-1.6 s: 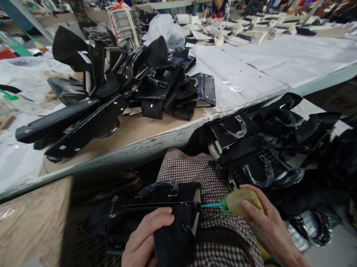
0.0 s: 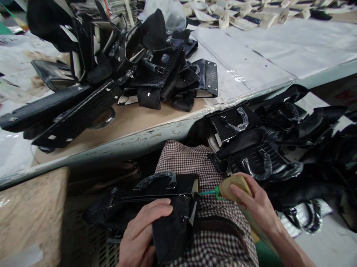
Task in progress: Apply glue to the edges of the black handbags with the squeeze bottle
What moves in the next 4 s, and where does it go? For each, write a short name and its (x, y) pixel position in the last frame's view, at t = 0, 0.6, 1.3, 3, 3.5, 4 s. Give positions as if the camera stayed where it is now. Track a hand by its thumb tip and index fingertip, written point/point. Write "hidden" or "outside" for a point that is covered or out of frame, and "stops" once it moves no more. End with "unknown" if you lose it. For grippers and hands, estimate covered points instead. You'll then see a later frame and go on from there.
glue squeeze bottle with green nozzle: (235, 188) (233, 189) (234, 205) (236, 202) (235, 199) (276, 210)
black crocodile-pattern handbag: (152, 209) (151, 207) (152, 206) (154, 203) (168, 197) (178, 193)
right hand: (233, 185)/(234, 177) (231, 184)/(232, 178) (232, 198)/(229, 191) (235, 196)/(234, 190) (237, 197)/(234, 190) (288, 204)/(259, 197)

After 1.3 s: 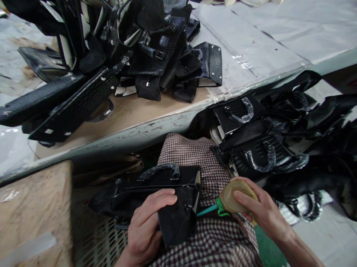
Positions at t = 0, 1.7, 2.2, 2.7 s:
glue squeeze bottle with green nozzle: (237, 197) (238, 193) (237, 191) (278, 201)
black crocodile-pattern handbag: (155, 199) (157, 196) (170, 190) (180, 185)
right hand: (235, 190)/(231, 183) (238, 188)/(236, 181) (239, 189)/(236, 182) (291, 195)/(262, 189)

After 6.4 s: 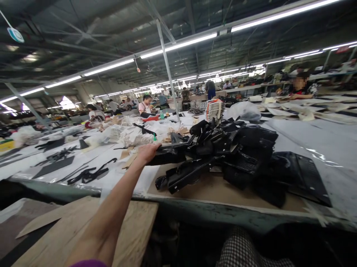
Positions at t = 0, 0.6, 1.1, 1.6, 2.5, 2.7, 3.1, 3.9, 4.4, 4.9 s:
black crocodile-pattern handbag: (173, 154) (183, 227) outside outside outside outside outside outside outside outside
left hand: (156, 150)/(160, 145) (164, 205)/(175, 186) outside (269, 246)/(266, 238) unknown

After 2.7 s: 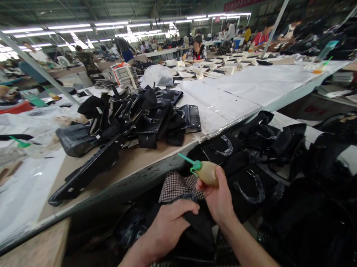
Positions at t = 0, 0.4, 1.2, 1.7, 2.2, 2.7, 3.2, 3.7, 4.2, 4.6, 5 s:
glue squeeze bottle with green nozzle: (209, 173) (248, 199) (243, 213) (236, 209) (238, 215) (241, 216) (250, 235) (255, 237) (242, 214) (242, 216) (245, 225)
black crocodile-pattern handbag: (184, 230) (161, 237) (180, 234) stops
left hand: (186, 214)/(197, 216) (167, 188)/(173, 191) (191, 196)/(195, 192) stops
right hand: (218, 166)/(206, 168) (252, 197)/(244, 179) (242, 216)/(238, 192) (235, 213)/(232, 191) (236, 217)/(231, 197) (239, 220)/(234, 200) (245, 236)/(238, 214) (251, 235)/(246, 213) (240, 216)/(239, 197) (239, 217)/(236, 198) (241, 225)/(237, 205)

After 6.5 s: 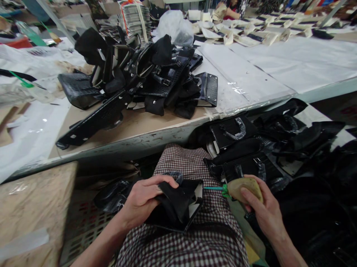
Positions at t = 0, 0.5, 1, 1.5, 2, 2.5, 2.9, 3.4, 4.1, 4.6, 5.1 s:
glue squeeze bottle with green nozzle: (243, 190) (234, 186) (236, 187) (235, 188) (234, 189) (231, 186) (231, 183) (234, 191) (234, 196) (233, 210) (233, 201)
left hand: (166, 190)/(176, 194) (166, 195)/(179, 197) (165, 195)/(177, 198) (164, 196)/(173, 198) (163, 194)/(173, 199) (164, 193)/(173, 199) (164, 193)/(173, 196) (166, 196)/(174, 200) (167, 200)/(178, 203) stops
right hand: (242, 188)/(245, 178) (232, 183)/(234, 176) (233, 186)/(236, 177) (234, 185)/(237, 177) (232, 186)/(234, 178) (229, 184)/(233, 175) (229, 182)/(235, 173) (232, 185)/(233, 180) (231, 192)/(233, 187) (231, 202)/(230, 194) (231, 196)/(233, 190)

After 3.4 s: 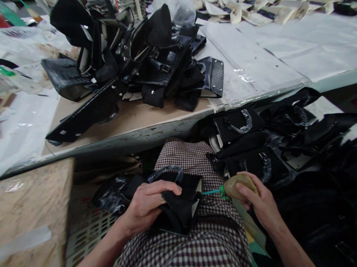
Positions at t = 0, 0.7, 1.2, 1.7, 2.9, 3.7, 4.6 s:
glue squeeze bottle with green nozzle: (239, 188) (239, 193) (239, 209) (238, 198) (240, 207) (238, 200) (250, 201)
left hand: (169, 198)/(178, 201) (170, 201)/(182, 204) (169, 200)/(182, 204) (169, 201)/(181, 206) (169, 197)/(180, 202) (170, 198)/(180, 205) (171, 190)/(180, 192)
right hand: (237, 183)/(238, 176) (237, 190)/(237, 183) (237, 201)/(235, 191) (236, 193)/(238, 186) (238, 201)/(237, 190) (236, 195)/(238, 188) (256, 194)/(240, 188)

